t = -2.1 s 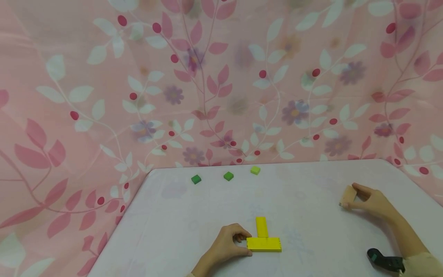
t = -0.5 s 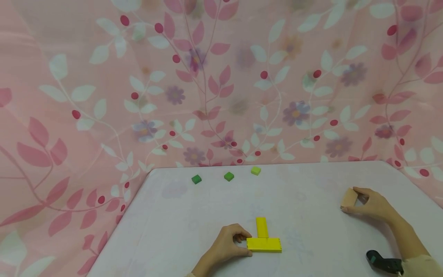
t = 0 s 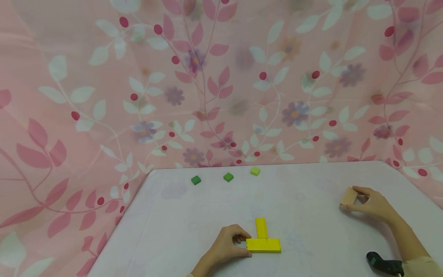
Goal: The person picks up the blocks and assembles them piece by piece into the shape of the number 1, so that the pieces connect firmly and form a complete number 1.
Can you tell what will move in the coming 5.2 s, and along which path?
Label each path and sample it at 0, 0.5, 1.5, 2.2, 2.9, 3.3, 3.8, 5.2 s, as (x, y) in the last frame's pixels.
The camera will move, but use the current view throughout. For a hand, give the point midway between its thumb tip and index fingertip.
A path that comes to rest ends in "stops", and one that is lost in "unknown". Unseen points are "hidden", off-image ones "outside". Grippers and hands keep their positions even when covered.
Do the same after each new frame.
natural wood rectangular block: (349, 199) (339, 195) (319, 192) (303, 189) (286, 189) (280, 189) (273, 189) (258, 196)
right hand: (350, 197) (340, 195) (319, 191) (302, 189) (286, 189) (279, 189) (271, 189) (257, 197)

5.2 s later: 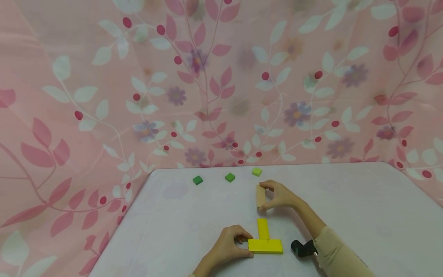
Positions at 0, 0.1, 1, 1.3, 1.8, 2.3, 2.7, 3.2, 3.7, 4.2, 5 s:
natural wood rectangular block: (260, 197) (260, 198) (260, 201) (261, 201) (261, 201) (261, 203) stops

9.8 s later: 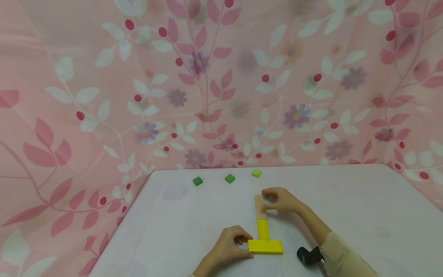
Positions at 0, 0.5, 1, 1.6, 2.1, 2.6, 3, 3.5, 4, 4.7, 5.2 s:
right hand: (260, 201) (260, 194) (260, 188) (257, 182) (256, 175) (257, 174) (257, 173) (257, 174) stops

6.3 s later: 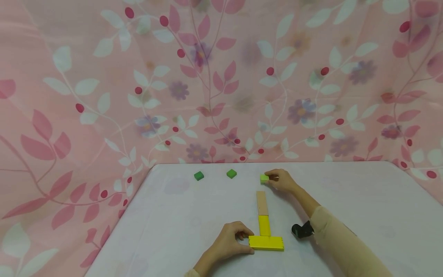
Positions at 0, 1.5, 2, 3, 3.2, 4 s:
small lime green block: (264, 178) (270, 186) (270, 186) (264, 186) stops
right hand: (265, 179) (270, 186) (270, 186) (265, 186) stops

